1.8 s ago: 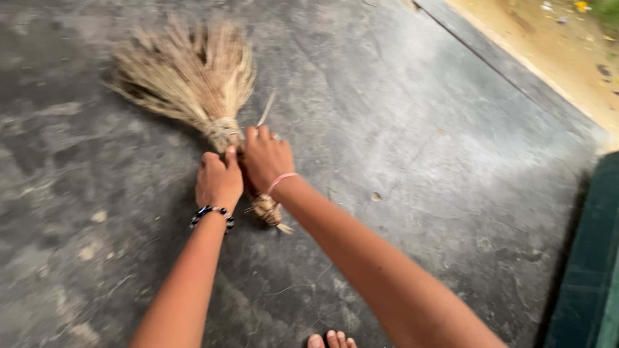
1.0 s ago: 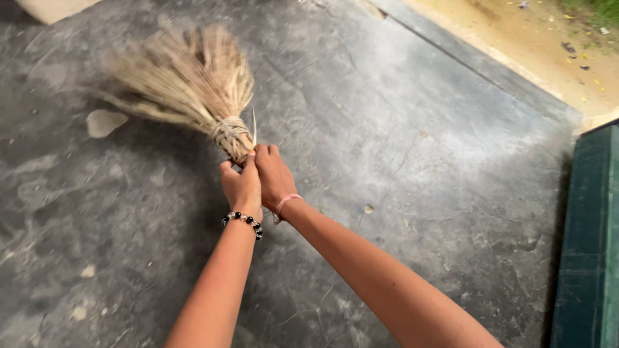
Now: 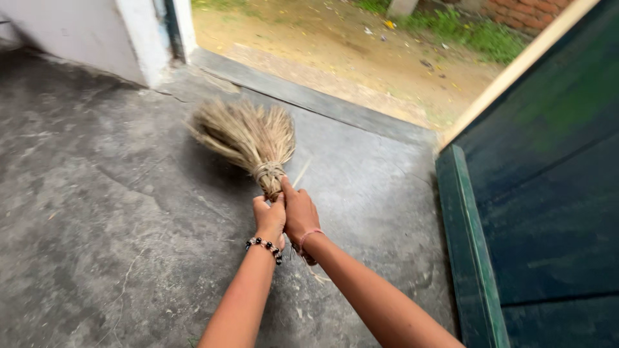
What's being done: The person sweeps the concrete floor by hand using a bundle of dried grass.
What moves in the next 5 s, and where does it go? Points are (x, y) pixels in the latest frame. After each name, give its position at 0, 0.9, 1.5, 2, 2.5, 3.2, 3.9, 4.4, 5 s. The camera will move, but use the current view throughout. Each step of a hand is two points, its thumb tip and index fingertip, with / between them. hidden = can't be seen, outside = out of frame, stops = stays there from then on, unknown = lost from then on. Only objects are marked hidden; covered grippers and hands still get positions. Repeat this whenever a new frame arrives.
dried grass hand broom: (263, 166) (199, 169) (270, 103) (222, 127) (213, 111) (307, 122) (283, 119) (355, 131) (381, 134)
left hand: (282, 193)/(273, 195) (230, 198)/(232, 199) (283, 125)/(279, 128) (253, 142)/(235, 151) (235, 132)/(218, 135) (309, 154)/(292, 142) (297, 155)/(279, 149) (353, 157)/(342, 148) (376, 167)/(363, 152)
right hand: (280, 193)/(282, 180) (231, 208)/(225, 179) (280, 132)/(283, 116) (255, 149)/(247, 129) (235, 137)/(233, 119) (305, 160)/(316, 139) (299, 160)/(301, 136) (355, 153)/(360, 149) (377, 170)/(387, 152)

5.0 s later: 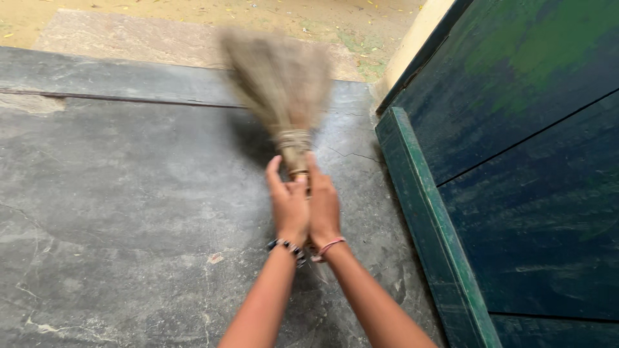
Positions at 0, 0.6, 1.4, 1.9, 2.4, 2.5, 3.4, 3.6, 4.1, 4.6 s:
dried grass hand broom: (291, 130) (231, 186) (105, 332) (39, 306) outside outside outside outside (52, 220) outside
left hand: (298, 177)/(276, 158) (267, 223)/(243, 217) outside outside/(90, 334) outside outside outside outside (77, 266)/(70, 251) outside
right hand: (300, 182)/(306, 153) (271, 225)/(266, 199) outside/(143, 334) outside/(99, 321) outside outside (5, 347)/outside outside (64, 281)/(86, 236) outside

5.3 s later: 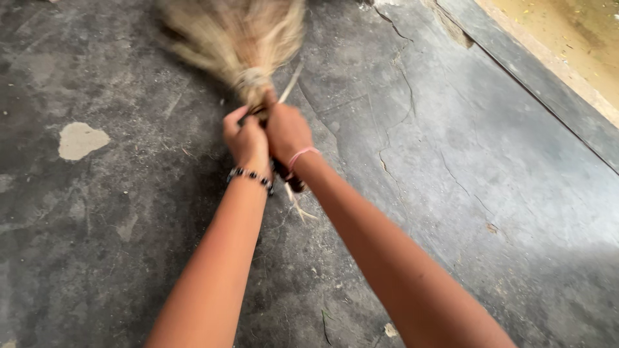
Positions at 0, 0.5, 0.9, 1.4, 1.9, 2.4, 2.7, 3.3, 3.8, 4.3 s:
dried grass hand broom: (249, 71) (194, 156) (294, 157) (124, 206) (380, 124) (425, 140) (356, 140) (445, 104) (466, 96) (458, 87)
left hand: (256, 118)/(252, 106) (228, 215)/(216, 202) (296, 220)/(291, 201) (182, 272)/(160, 258) (378, 207)/(372, 197) (407, 199)/(415, 209) (354, 201)/(359, 199) (419, 151)/(432, 164) (443, 157)/(452, 164) (436, 142)/(445, 146)
right hand: (267, 111)/(271, 100) (241, 222)/(235, 172) (305, 223)/(317, 182) (192, 291)/(189, 231) (374, 202)/(402, 162) (412, 193)/(425, 173) (358, 201)/(377, 164) (427, 142)/(437, 133) (461, 149)/(476, 126) (440, 130)/(450, 124)

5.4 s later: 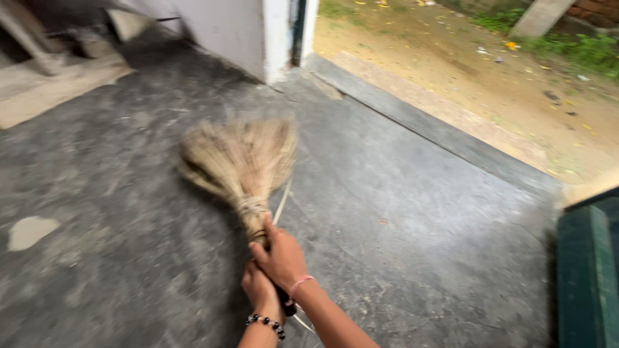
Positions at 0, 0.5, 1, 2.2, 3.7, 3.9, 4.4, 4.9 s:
dried grass hand broom: (250, 195) (205, 182) (119, 210) outside (156, 106) (109, 132) (66, 190) outside
left hand: (253, 256)/(271, 252) (198, 243)/(222, 240) (139, 265)/(158, 254) (43, 247)/(69, 244) (169, 154)/(178, 150) (159, 173)/(150, 171) (87, 261)/(115, 258) outside
right hand: (253, 243)/(266, 213) (204, 236)/(223, 202) (131, 254)/(143, 227) (21, 232)/(31, 204) (158, 135)/(170, 133) (134, 163)/(145, 156) (73, 240)/(91, 201) outside

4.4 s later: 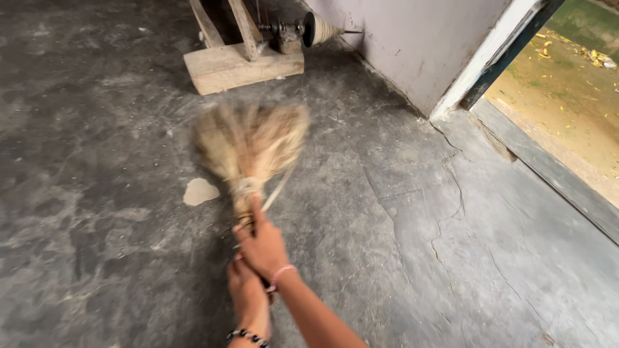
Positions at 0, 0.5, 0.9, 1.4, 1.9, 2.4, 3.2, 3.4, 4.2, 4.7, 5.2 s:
dried grass hand broom: (247, 178) (67, 231) (86, 251) (102, 255) (287, 205) (533, 275) (409, 239) (472, 270) (611, 258) outside outside
left hand: (243, 252)/(258, 255) (125, 318)/(103, 324) (140, 340)/outside (150, 341)/outside (300, 316)/(285, 298) (495, 332)/(483, 317) (404, 314)/(396, 305) (449, 331)/(444, 320) (594, 332)/(584, 314) outside/(611, 308) (564, 285)/(564, 284)
right hand: (240, 228)/(259, 194) (108, 281)/(116, 244) (124, 293)/(123, 266) (131, 299)/(135, 281) (299, 277)/(296, 256) (502, 304)/(534, 291) (394, 295)/(408, 261) (447, 311)/(470, 285) (587, 309)/(609, 293) (618, 298)/outside (578, 281)/(613, 286)

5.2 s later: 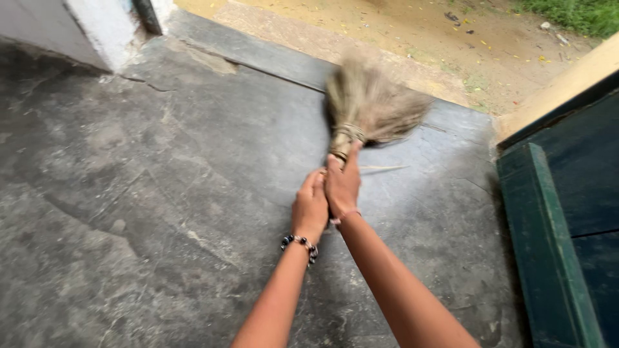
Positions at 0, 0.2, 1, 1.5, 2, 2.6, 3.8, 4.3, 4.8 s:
dried grass hand broom: (353, 126) (272, 104) (156, 147) (185, 112) (211, 97) (195, 107) (51, 207) (99, 211) outside
left hand: (319, 172)/(324, 168) (268, 162)/(274, 157) (242, 204)/(216, 192) (225, 196)/(212, 185) (216, 166)/(208, 153) (220, 150)/(213, 143) (72, 236)/(105, 233) outside/(24, 321) outside
right hand: (332, 156)/(358, 140) (266, 139)/(282, 112) (208, 182)/(204, 145) (218, 152)/(217, 116) (231, 131)/(229, 99) (230, 141)/(226, 104) (128, 247)/(121, 200) (119, 273)/(139, 245) outside

